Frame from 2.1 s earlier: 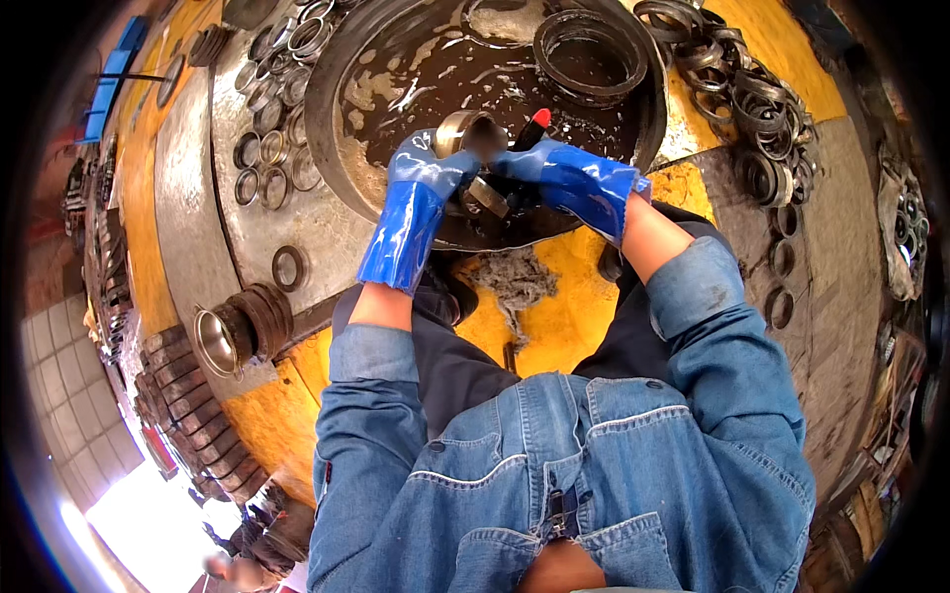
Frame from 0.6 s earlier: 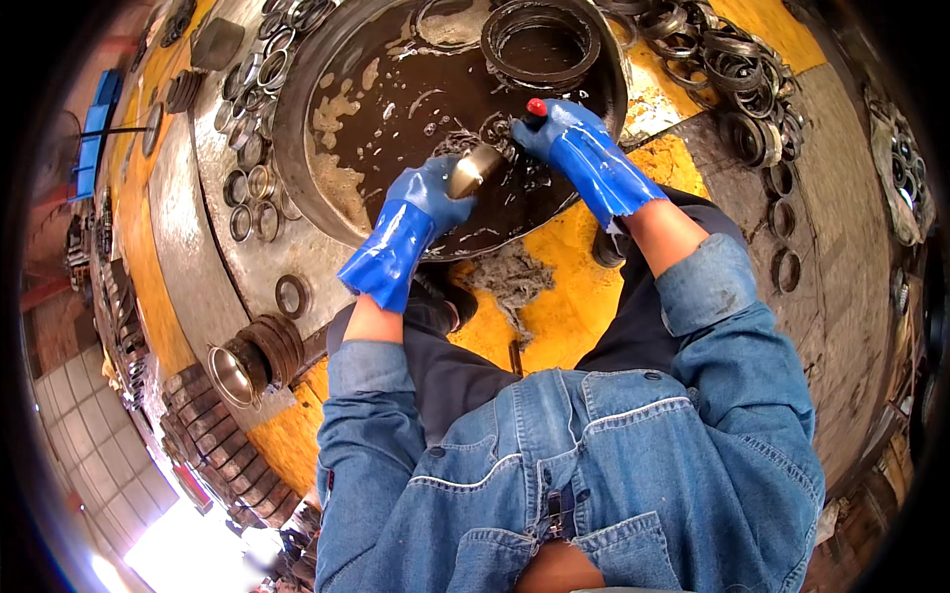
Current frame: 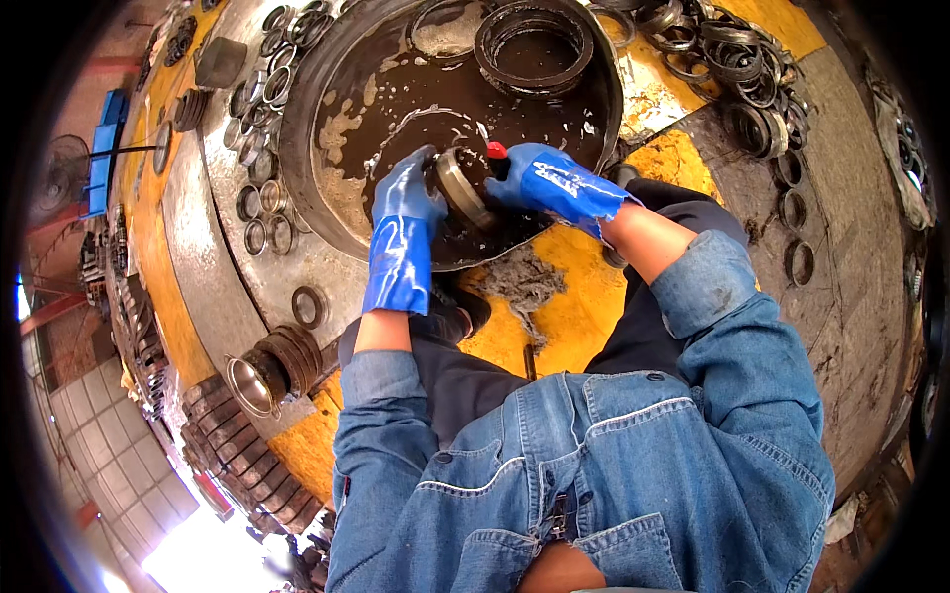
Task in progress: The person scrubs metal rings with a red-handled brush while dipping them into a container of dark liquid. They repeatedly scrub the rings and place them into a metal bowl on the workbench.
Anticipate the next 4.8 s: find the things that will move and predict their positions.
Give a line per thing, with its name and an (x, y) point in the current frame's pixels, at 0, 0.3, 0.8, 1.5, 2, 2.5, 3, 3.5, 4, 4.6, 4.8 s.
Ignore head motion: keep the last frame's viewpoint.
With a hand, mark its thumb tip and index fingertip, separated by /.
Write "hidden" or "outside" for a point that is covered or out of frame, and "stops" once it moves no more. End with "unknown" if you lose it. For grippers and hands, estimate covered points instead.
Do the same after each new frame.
brush with red-tipped black handle: (497, 168) (499, 109) (514, 121) (457, 152) (489, 122) (482, 234) (492, 182) (466, 200) (488, 175) (479, 196) (476, 195)
wide shiny metal ring: (465, 190) (465, 192) (467, 194) (447, 211) (455, 194) (443, 195) (446, 191) (439, 191) (443, 181) stops
left hand: (433, 183)/(429, 148) (361, 147)/(388, 134) (443, 158)/(400, 154) (445, 204)/(440, 185) (431, 193)/(430, 188) (411, 187)/(419, 184) (437, 188)/(414, 191) (422, 181)/(410, 185) (429, 178)/(401, 173) (443, 173)/(424, 176) (447, 178)/(421, 182)
right hand: (486, 185)/(503, 178) (470, 116)/(492, 123) (491, 121)/(510, 125) (434, 155)/(448, 157) (463, 131)/(478, 143) (479, 240)/(472, 231) (470, 189)/(481, 210) (467, 183)/(432, 169) (463, 181)/(480, 195) (470, 213)/(483, 207) (470, 214)/(484, 212)

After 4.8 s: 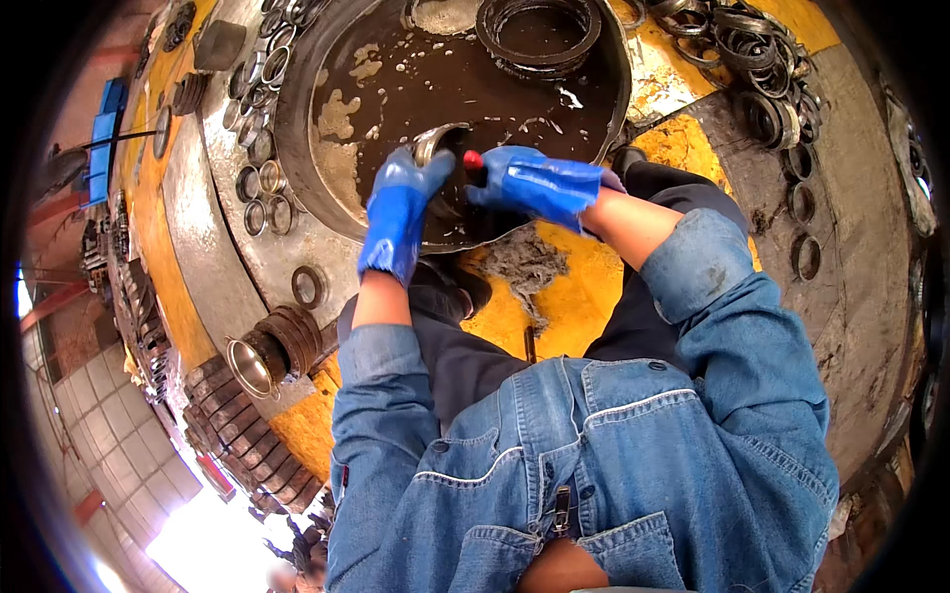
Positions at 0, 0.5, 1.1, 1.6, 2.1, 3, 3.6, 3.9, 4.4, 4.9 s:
brush with red-tipped black handle: (477, 175) (487, 167) (491, 152) (475, 175) (474, 166) (477, 162) (483, 152) (552, 130) (560, 130) (566, 134)
wide shiny metal ring: (445, 166) (442, 173) (437, 168) (451, 170) (441, 176) (439, 166) (433, 151) (430, 149) (460, 175) (455, 181)
left hand: (448, 157)/(421, 161) (446, 152)/(423, 155) (438, 169)/(422, 178) (453, 140)/(428, 153) (445, 153)/(419, 165) (435, 164)/(432, 156) (437, 158)/(424, 149) (422, 152)/(410, 144) (440, 158)/(451, 164) (429, 175)/(451, 171)
right hand: (470, 194)/(485, 192) (470, 176)/(476, 185) (470, 154)/(472, 176) (474, 189)/(484, 183) (478, 184)/(481, 180) (478, 154)/(458, 136) (464, 161)/(473, 168) (522, 137)/(528, 136) (544, 134)/(564, 131) (547, 137)/(568, 134)

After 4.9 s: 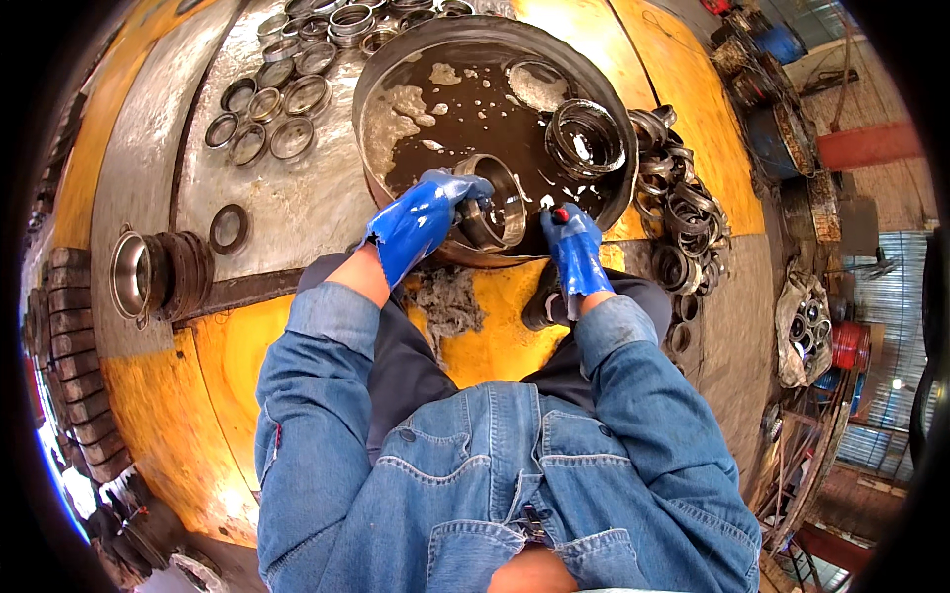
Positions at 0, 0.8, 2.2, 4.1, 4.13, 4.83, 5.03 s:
wide shiny metal ring: (488, 202) (489, 202) (489, 202) (488, 204) (489, 204) (470, 163) outside
left hand: (476, 185)/(488, 193) (479, 185)/(492, 191) (478, 181)/(492, 192) (478, 184)/(496, 193) (476, 186)/(496, 195) (493, 161)/(476, 157) outside

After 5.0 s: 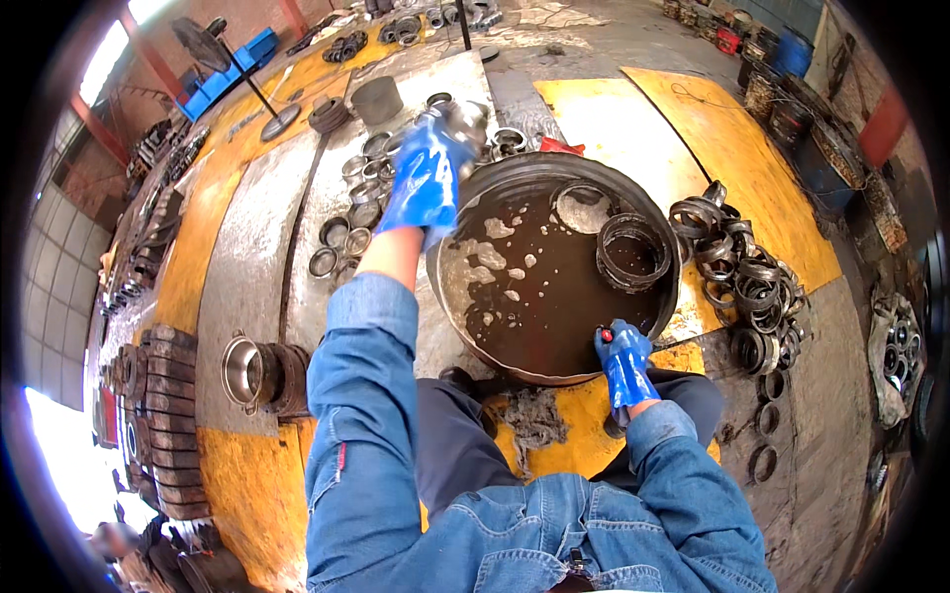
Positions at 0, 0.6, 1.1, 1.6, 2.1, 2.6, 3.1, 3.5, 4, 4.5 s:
brush with red-tipped black handle: (607, 335) (606, 327) (611, 290) (597, 283) (602, 290) (567, 327) (574, 323) (570, 327) (560, 327) (569, 300)
left hand: (475, 145)/(464, 133) (547, 321)/(543, 319) (558, 327)/(546, 294) (546, 341)/(538, 314) (530, 277)/(508, 267) (493, 254)/(471, 257) (522, 273)/(511, 274) (515, 276)/(501, 276) (513, 273)/(503, 277) (507, 286)/(497, 287)
right hand: (599, 334)/(612, 334) (600, 328)/(612, 328) (590, 296)/(593, 292) (579, 285)/(577, 289) (586, 296)/(586, 289) (565, 322)/(574, 321) (572, 320)/(580, 318) (567, 326)/(577, 323) (561, 327)/(571, 325) (568, 315)/(574, 312)

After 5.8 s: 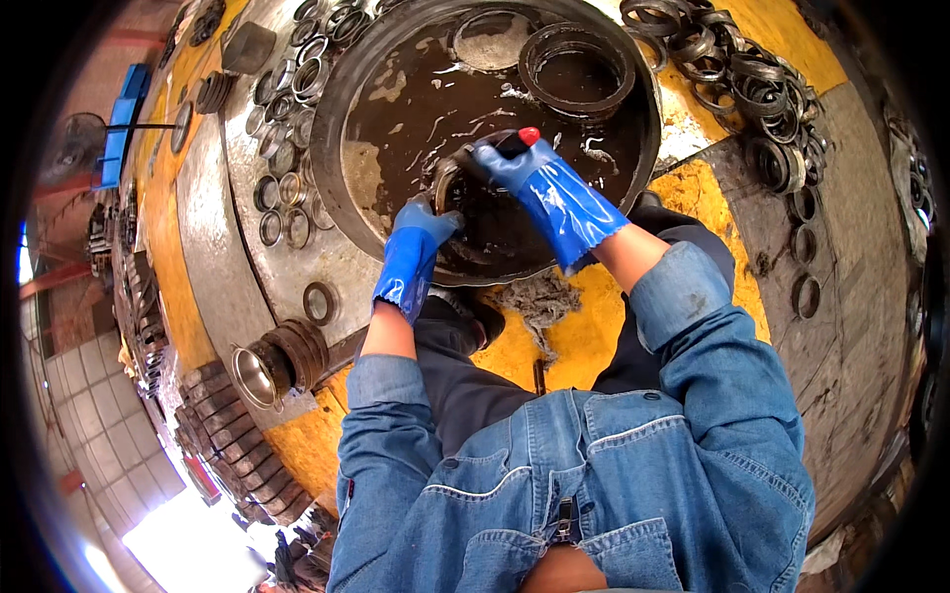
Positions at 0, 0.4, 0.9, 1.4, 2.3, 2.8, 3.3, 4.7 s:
brush with red-tipped black handle: (494, 150) (525, 137) (485, 253) (501, 182) (500, 207) (519, 176) (528, 172) (515, 178)
brownish metal ring: (469, 205) (472, 209) (463, 208) (474, 209) (491, 201) (503, 196) stops
left hand: (455, 220)/(435, 205) (442, 187)/(447, 196) (418, 185)/(438, 196) (432, 185)/(446, 193) (461, 172)/(451, 181) (474, 167)/(460, 179) (460, 169)/(459, 188) (468, 176)/(457, 188)
right hand: (478, 151)/(489, 158) (509, 134)/(511, 148) (482, 260)/(475, 249) (486, 170)/(478, 192) (490, 200)/(463, 191) (508, 202)/(508, 197) (528, 153)/(525, 158) (507, 202)/(519, 200)

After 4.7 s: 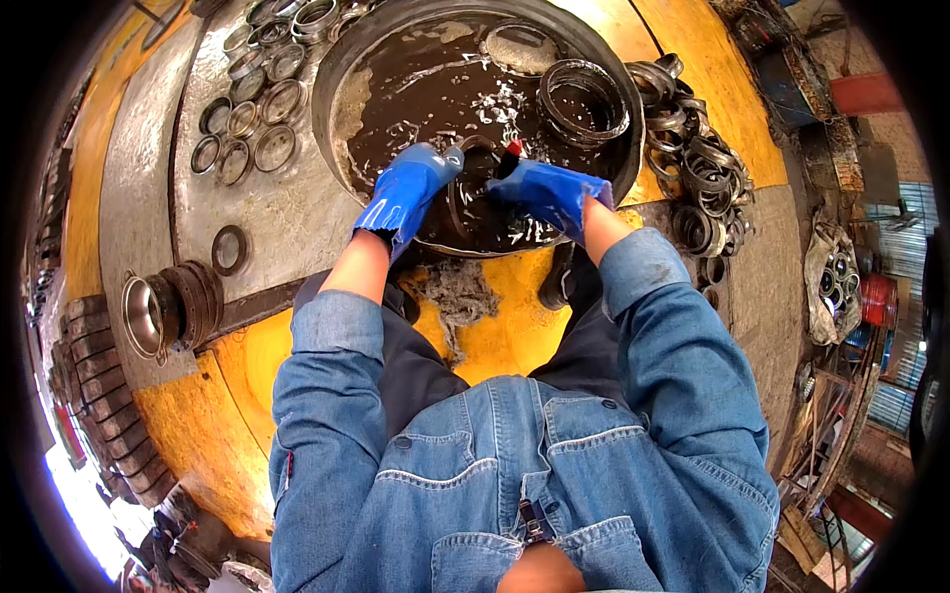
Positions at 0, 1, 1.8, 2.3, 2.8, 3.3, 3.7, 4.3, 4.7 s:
brush with red-tipped black handle: (502, 170) (486, 188) (511, 182) (488, 188) (502, 179) (460, 191) (498, 176) (461, 199) (493, 183)
brownish metal ring: (478, 188) (477, 188) (480, 188) (463, 189) (446, 181) (419, 189) (438, 178) (433, 185) (442, 178)
left hand: (458, 154)/(433, 163) (461, 149)/(435, 160) (462, 150)/(435, 158) (450, 160)/(431, 169) (441, 176)/(430, 171) (445, 141)/(424, 141) (440, 169)/(420, 175) (456, 146)/(425, 148) (444, 165)/(419, 167)
right hand: (490, 187)/(494, 191) (484, 174)/(487, 166) (483, 190)/(481, 197) (473, 202)/(478, 207) (487, 169)/(479, 187) (455, 208)/(466, 208) (490, 165)/(479, 186) (466, 214)/(475, 212) (480, 174)/(469, 191)

